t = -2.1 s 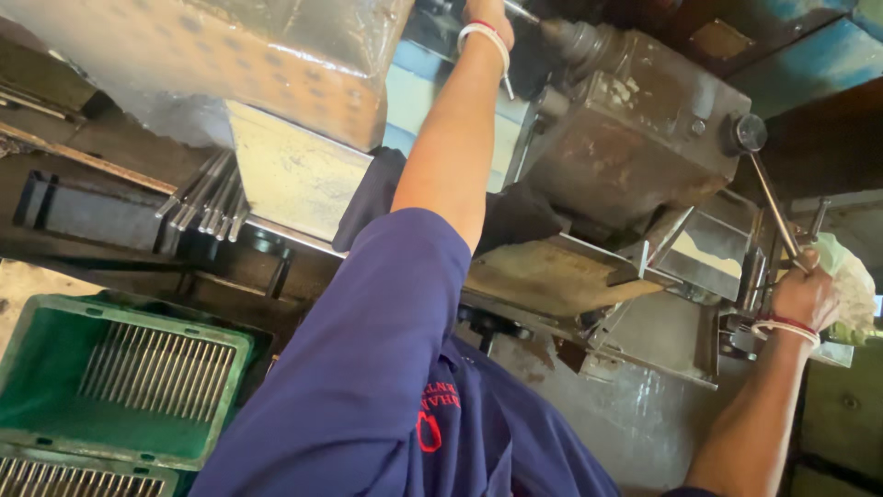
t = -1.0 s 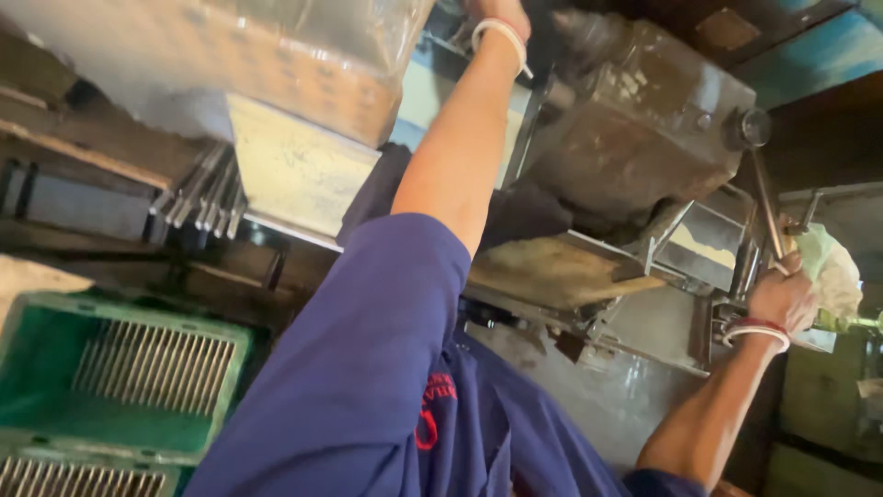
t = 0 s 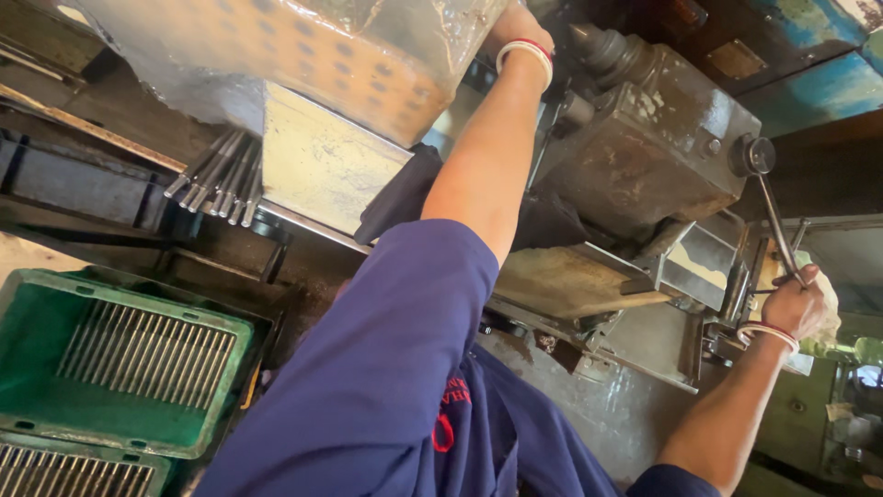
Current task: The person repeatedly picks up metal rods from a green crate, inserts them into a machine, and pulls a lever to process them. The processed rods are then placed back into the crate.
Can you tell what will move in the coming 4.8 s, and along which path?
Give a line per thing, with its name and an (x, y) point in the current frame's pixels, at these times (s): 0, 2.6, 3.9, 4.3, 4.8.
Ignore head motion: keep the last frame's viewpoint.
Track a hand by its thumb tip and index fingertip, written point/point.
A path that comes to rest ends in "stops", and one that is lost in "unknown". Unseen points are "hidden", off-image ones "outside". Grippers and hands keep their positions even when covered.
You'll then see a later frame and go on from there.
metal rod: hidden hidden (123, 392) (111, 381) (171, 348)
small metal rod clamp: hidden hidden (154, 371) (135, 367) (66, 394)
left hand: outside (466, 220)/(440, 193) (140, 354)/(146, 374) (130, 340)/(130, 366) (56, 371)/(84, 382)
right hand: (820, 262)/(780, 278) (585, 356)/(581, 359) (185, 348)/(189, 370) (176, 340)/(179, 362) (156, 365)/(167, 361)

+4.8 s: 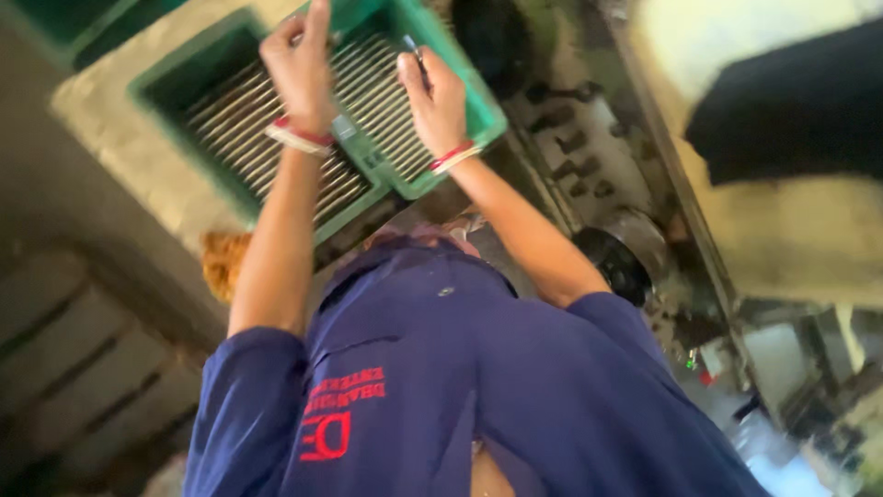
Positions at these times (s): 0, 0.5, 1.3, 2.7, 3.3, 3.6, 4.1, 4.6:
metal rod: (417, 62) (335, 133) hidden hidden hidden hidden hidden hidden
metal rod: hidden hidden (247, 177) (413, 54) (399, 104) (450, 38) (299, 16) (311, 107)
small metal rod clamp: (312, 39) (201, 192) (193, 250) (425, 56) (436, 57) (462, 43) outside (290, 56)
left hand: (321, 7)/(328, 40) (176, 179)/(185, 188) (187, 255)/(200, 251) (455, 35)/(436, 55) (467, 41)/(446, 75) (496, 37)/(464, 67) outside (281, 36)/(291, 38)
right hand: (396, 69)/(399, 74) (356, 122)/(348, 117) (256, 166)/(257, 165) (466, 102)/(472, 98) (469, 91)/(472, 102) (459, 102)/(467, 139) (579, 169)/(576, 204) (545, 231)/(542, 259)

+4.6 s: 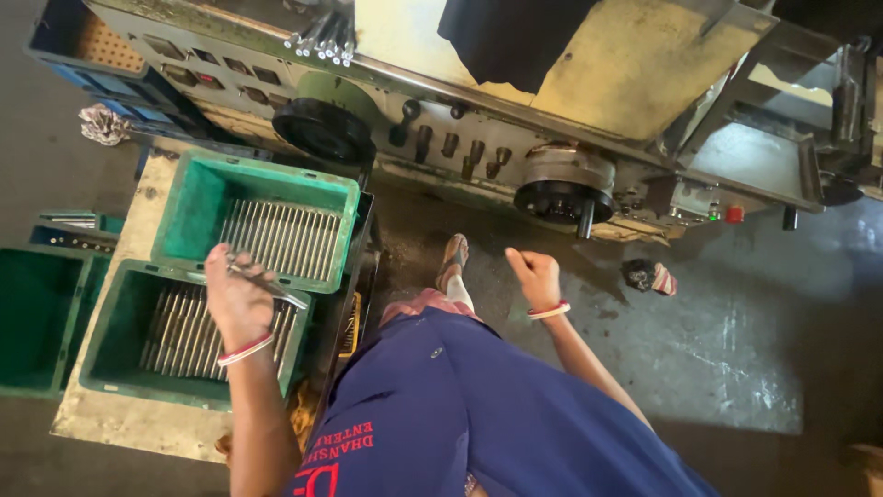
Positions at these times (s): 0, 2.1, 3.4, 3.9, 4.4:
metal rod: (269, 286) outside hidden outside outside
left hand: (217, 254)/(226, 249) outside outside outside outside
right hand: (510, 252)/(526, 275) outside outside outside outside

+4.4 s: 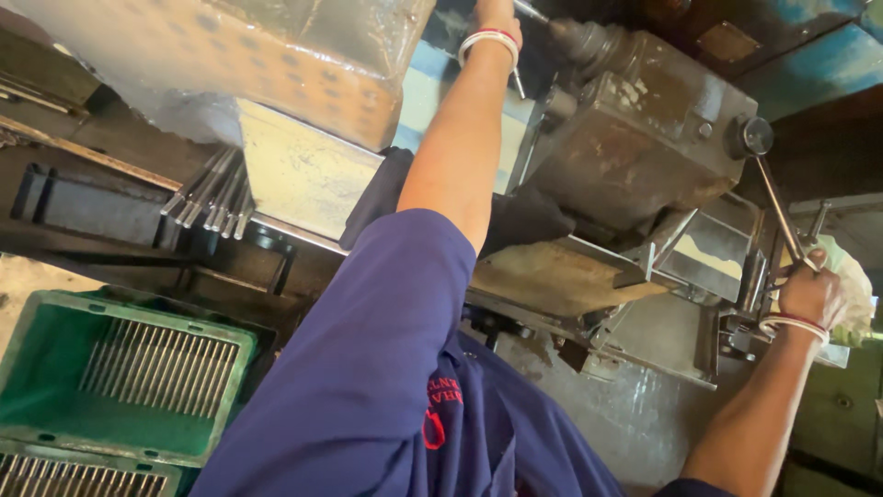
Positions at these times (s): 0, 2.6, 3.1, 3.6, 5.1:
metal rod: (531, 12) hidden hidden hidden (353, 179)
right hand: (823, 250)/(787, 275) (814, 248)/(799, 264) (811, 249)/(803, 250) (815, 251)/(809, 256) (623, 339)/(616, 333)

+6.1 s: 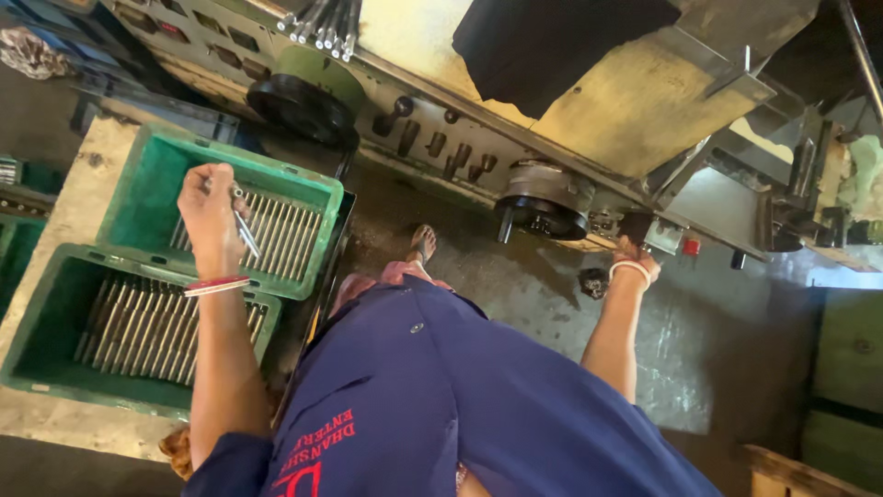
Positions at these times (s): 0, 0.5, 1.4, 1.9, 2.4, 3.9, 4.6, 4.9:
metal rod: (243, 229) (258, 224) (227, 196) (216, 195) (232, 185) (246, 246) hidden hidden
metal rod: hidden hidden hidden hidden hidden hidden (201, 333) (201, 312)
small metal rod clamp: (232, 193) (248, 177) (242, 192) (228, 193) (244, 181) (143, 384) (177, 405) (174, 363)
left hand: (224, 166)/(220, 173) (249, 152)/(250, 164) (240, 165)/(243, 190) (230, 158)/(236, 182) (239, 151)/(244, 179) (140, 393)/(148, 390) (172, 417)/(185, 405) (170, 371)/(183, 360)
right hand: (648, 244)/(643, 234) (524, 240)/(531, 232) (281, 169)/(284, 192) (279, 177)/(276, 200) (286, 168)/(290, 192) (260, 234)/(256, 233) (208, 320)/(209, 319) (214, 302)/(216, 293)

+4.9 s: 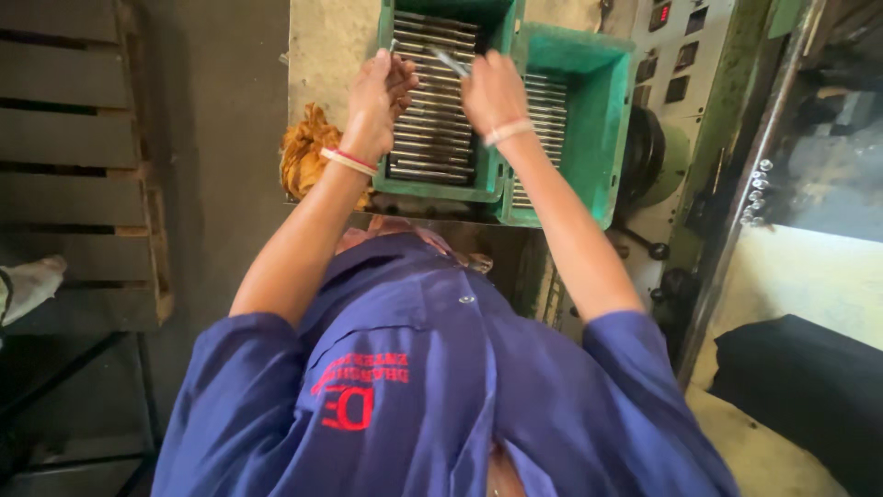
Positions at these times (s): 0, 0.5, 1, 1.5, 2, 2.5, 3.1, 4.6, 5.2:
metal rod: (453, 64) (662, 135) (685, 179) (611, 202) (713, 210) (648, 166) (548, 123) hidden hidden
small metal rod clamp: (392, 52) (673, 69) (689, 189) (685, 192) (716, 218) (707, 125) (584, 80) hidden hidden
small hex key: hidden hidden (695, 241) (713, 248) (693, 251) (717, 309) (558, 360) hidden hidden
left hand: (382, 52)/(396, 62) (669, 56)/(675, 78) (726, 195)/(683, 191) (717, 198)/(676, 202) (753, 240)/(703, 235) (756, 95)/(736, 116) (596, 64)/(599, 67) outside outside
right hand: (468, 79)/(477, 77) (667, 178)/(689, 174) (687, 256)/(690, 251) (704, 261)/(725, 257) (686, 260)/(666, 293) (716, 301)/(692, 326) (564, 348)/(547, 362) outside outside

